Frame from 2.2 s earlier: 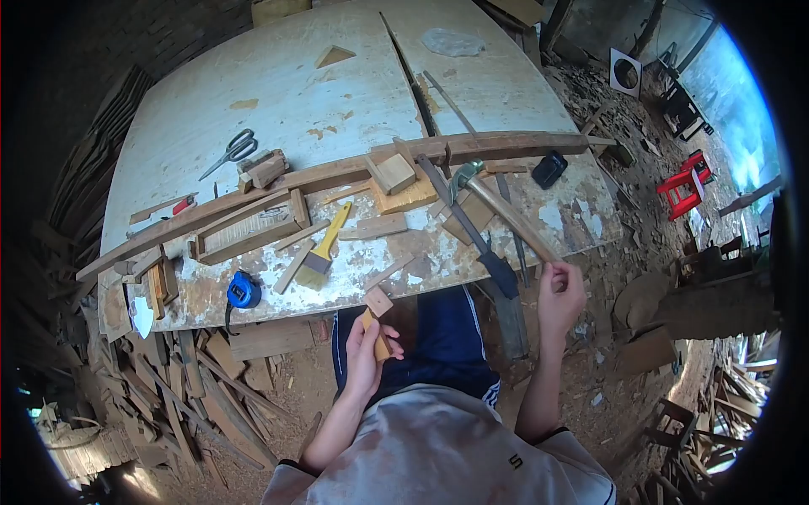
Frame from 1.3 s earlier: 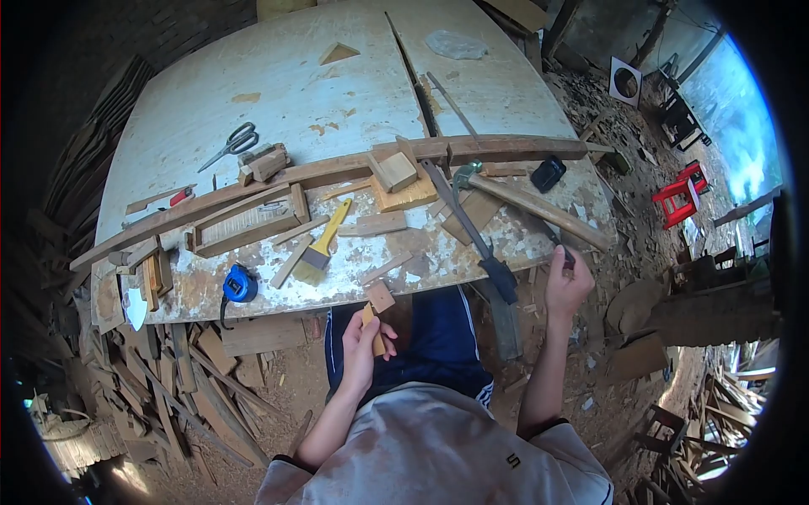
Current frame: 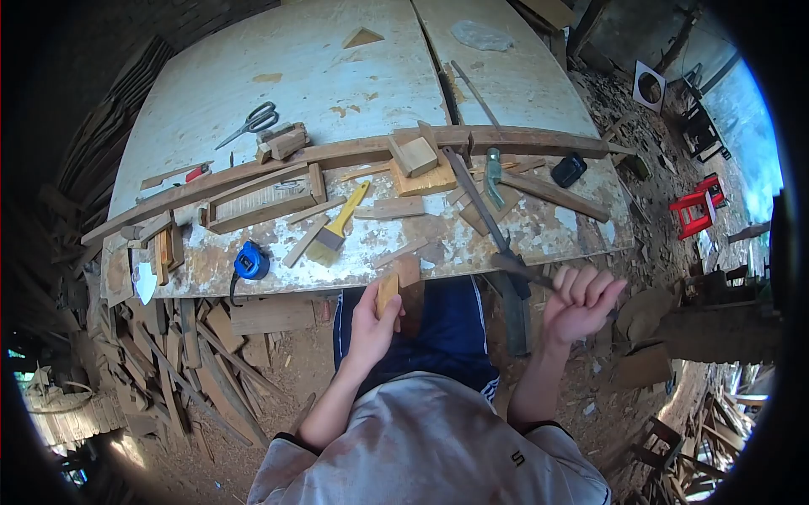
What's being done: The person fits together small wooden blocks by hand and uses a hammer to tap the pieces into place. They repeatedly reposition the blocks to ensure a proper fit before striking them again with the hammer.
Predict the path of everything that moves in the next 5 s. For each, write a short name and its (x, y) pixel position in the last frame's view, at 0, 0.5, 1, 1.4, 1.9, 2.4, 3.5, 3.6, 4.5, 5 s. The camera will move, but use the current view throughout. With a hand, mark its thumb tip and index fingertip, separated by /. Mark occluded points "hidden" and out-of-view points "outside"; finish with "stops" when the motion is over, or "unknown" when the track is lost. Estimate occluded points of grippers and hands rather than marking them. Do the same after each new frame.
long dark metal chisel: (546, 282) (476, 296) (461, 294) (465, 281) (459, 244) (423, 194) (489, 254) (487, 256) (527, 258) (509, 256)
orange-brown angled wooden block: (388, 298) (397, 284) (396, 279) (397, 274) (401, 271) (404, 268) (392, 262) (393, 262) (373, 258) (392, 273)
small pale square wooden block: (407, 270) (417, 258) (416, 254) (417, 252) (422, 254) hidden (427, 248) (428, 247) (418, 239) (418, 239)
left hand: (398, 297)/(397, 283) (406, 287)/(396, 265) (405, 284)/(393, 261) (407, 281)/(389, 254) (410, 282)/(390, 256) (410, 274)/(399, 269) (405, 272)/(385, 238) (406, 272)/(385, 238) (392, 264)/(387, 252) (398, 281)/(387, 265)
right hand: (625, 282)/(590, 304) (554, 288)/(514, 318) (524, 294)/(487, 323) (525, 268)/(496, 306) (480, 184)/(469, 238) (401, 147)/(413, 207) (543, 212)/(518, 257) (540, 217)/(514, 258) (599, 244)/(567, 277) (559, 229)/(530, 260)

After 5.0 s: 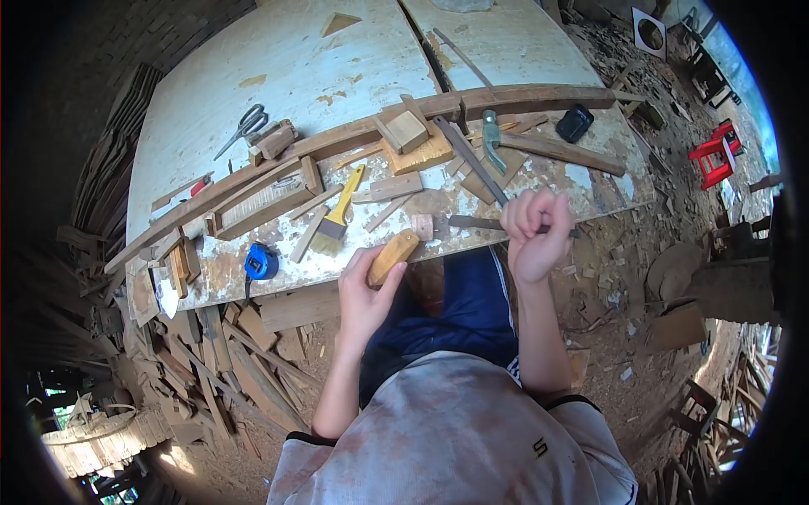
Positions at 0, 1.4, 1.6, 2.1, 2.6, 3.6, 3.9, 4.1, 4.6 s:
long dark metal chisel: (508, 226) (477, 143) (476, 150) stops
orange-brown angled wooden block: (393, 256) (388, 262) (380, 252) (329, 235) (364, 253) (377, 254) stops
left hand: (400, 264)/(388, 249) (397, 267)/(393, 259) (372, 251)/(394, 242) (310, 234)/(345, 217) (348, 252)/(382, 246) (363, 254)/(392, 243) stops
right hand: (561, 190)/(533, 228) (490, 149)/(483, 139) (502, 162)/(498, 165) (656, 322)/(607, 147) unknown

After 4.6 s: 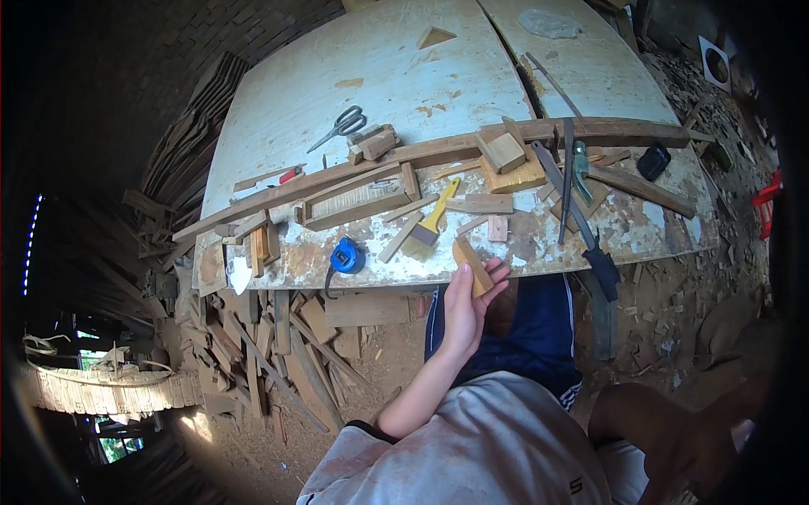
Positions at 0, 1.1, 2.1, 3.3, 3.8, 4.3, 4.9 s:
claw hammer with wooden handle: (628, 184) (628, 184) (628, 184) (628, 184) (628, 184) (637, 186) (602, 242)
orange-brown angled wooden block: (471, 265) (472, 266) hidden (490, 260) (505, 260) (472, 258) (449, 269)

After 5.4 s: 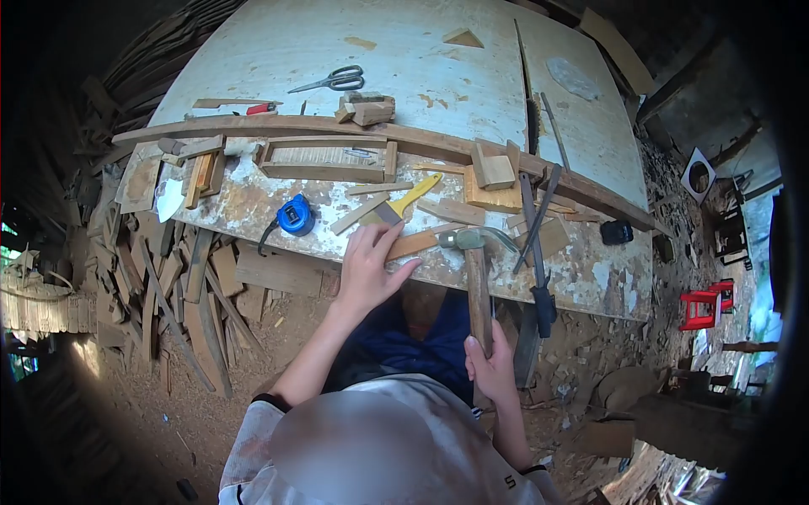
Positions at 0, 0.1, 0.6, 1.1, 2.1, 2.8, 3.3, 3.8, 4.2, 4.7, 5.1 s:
claw hammer with wooden handle: (478, 288) (471, 286) (464, 278) (466, 276) (497, 311) (412, 280) (328, 279) (336, 310) (348, 332) (342, 338) (344, 345)
orange-brown angled wooden block: (412, 244) (412, 242) (412, 242) (407, 244) (417, 263) (429, 256) (429, 256) (404, 274) (410, 263) (410, 271) (412, 272)
left hand: (417, 261)/(403, 229) (418, 258)/(407, 227) (413, 256)/(404, 234) (411, 255)/(401, 236) (428, 284)/(430, 254) (431, 325)/(435, 311) (351, 297)/(360, 284) (339, 341)/(349, 337) (352, 362)/(350, 354) (344, 372)/(341, 361) (351, 372)/(344, 358)
right hand: (467, 339)/(472, 317) (465, 334)/(467, 319) (468, 324)/(473, 305) (477, 332)/(491, 301) (483, 352)/(490, 330) (422, 338)/(436, 293) (432, 279)/(451, 246) (420, 282)/(414, 260) (422, 275)/(420, 252) (424, 278)/(418, 258) (424, 275)/(419, 259)

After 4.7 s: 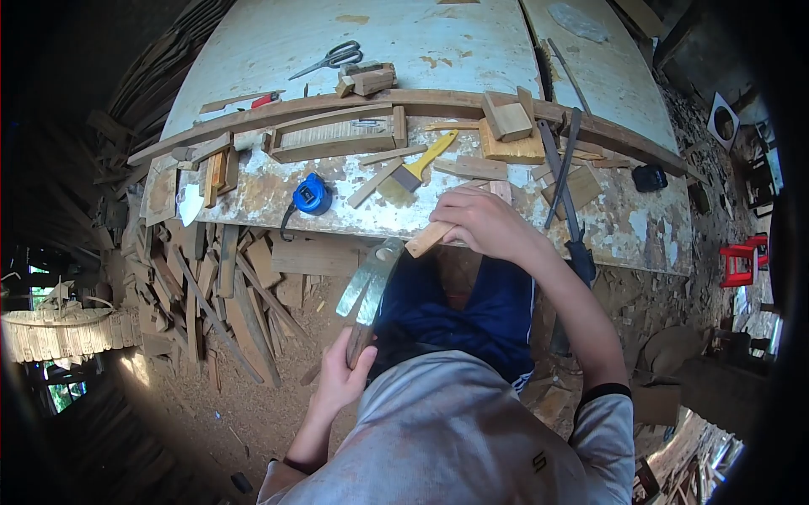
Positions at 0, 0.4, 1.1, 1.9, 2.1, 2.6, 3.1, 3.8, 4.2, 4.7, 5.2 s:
claw hammer with wooden handle: (367, 313) (370, 320) (353, 316) (366, 306) (372, 303) (382, 314) (371, 319) (373, 303) (362, 298) (346, 297) (359, 301)
left hand: (373, 348)/(369, 337) (381, 347)/(373, 334) (372, 339)/(368, 334) (375, 337)/(368, 335) (376, 334)/(369, 331) (382, 345)/(376, 337) (383, 349)/(375, 345) (377, 332)/(371, 334) (363, 334)/(358, 337) (360, 328)/(355, 328) (359, 340)/(349, 340)

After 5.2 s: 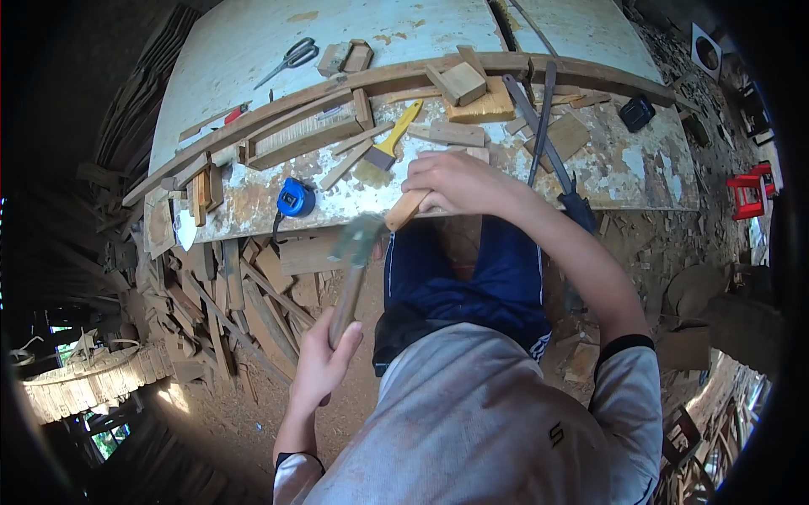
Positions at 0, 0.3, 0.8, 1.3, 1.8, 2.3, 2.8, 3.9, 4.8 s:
claw hammer with wooden handle: (350, 288) (346, 285) (335, 290) (353, 291) (347, 296) (334, 268) (394, 238) (528, 244) (487, 279)
orange-brown angled wooden block: (408, 207) (408, 207) (406, 210) (407, 207) (402, 209) (426, 166) (434, 159) (404, 193) (426, 233)
left hand: (356, 326)/(349, 328) (352, 320)/(346, 321) (355, 320)/(350, 322) (360, 318)/(349, 321) (361, 319)/(354, 318) (346, 301)/(360, 314) (412, 286)/(419, 288) (423, 178)/(400, 150) (418, 199)/(426, 192)
right hand: (425, 209)/(409, 189) (424, 208)/(409, 188) (423, 212)/(409, 193) (422, 213)/(406, 191) (419, 214)/(405, 192) (427, 147)/(441, 152) (430, 219)/(441, 221) (516, 270)/(523, 260) (482, 305)/(495, 291)

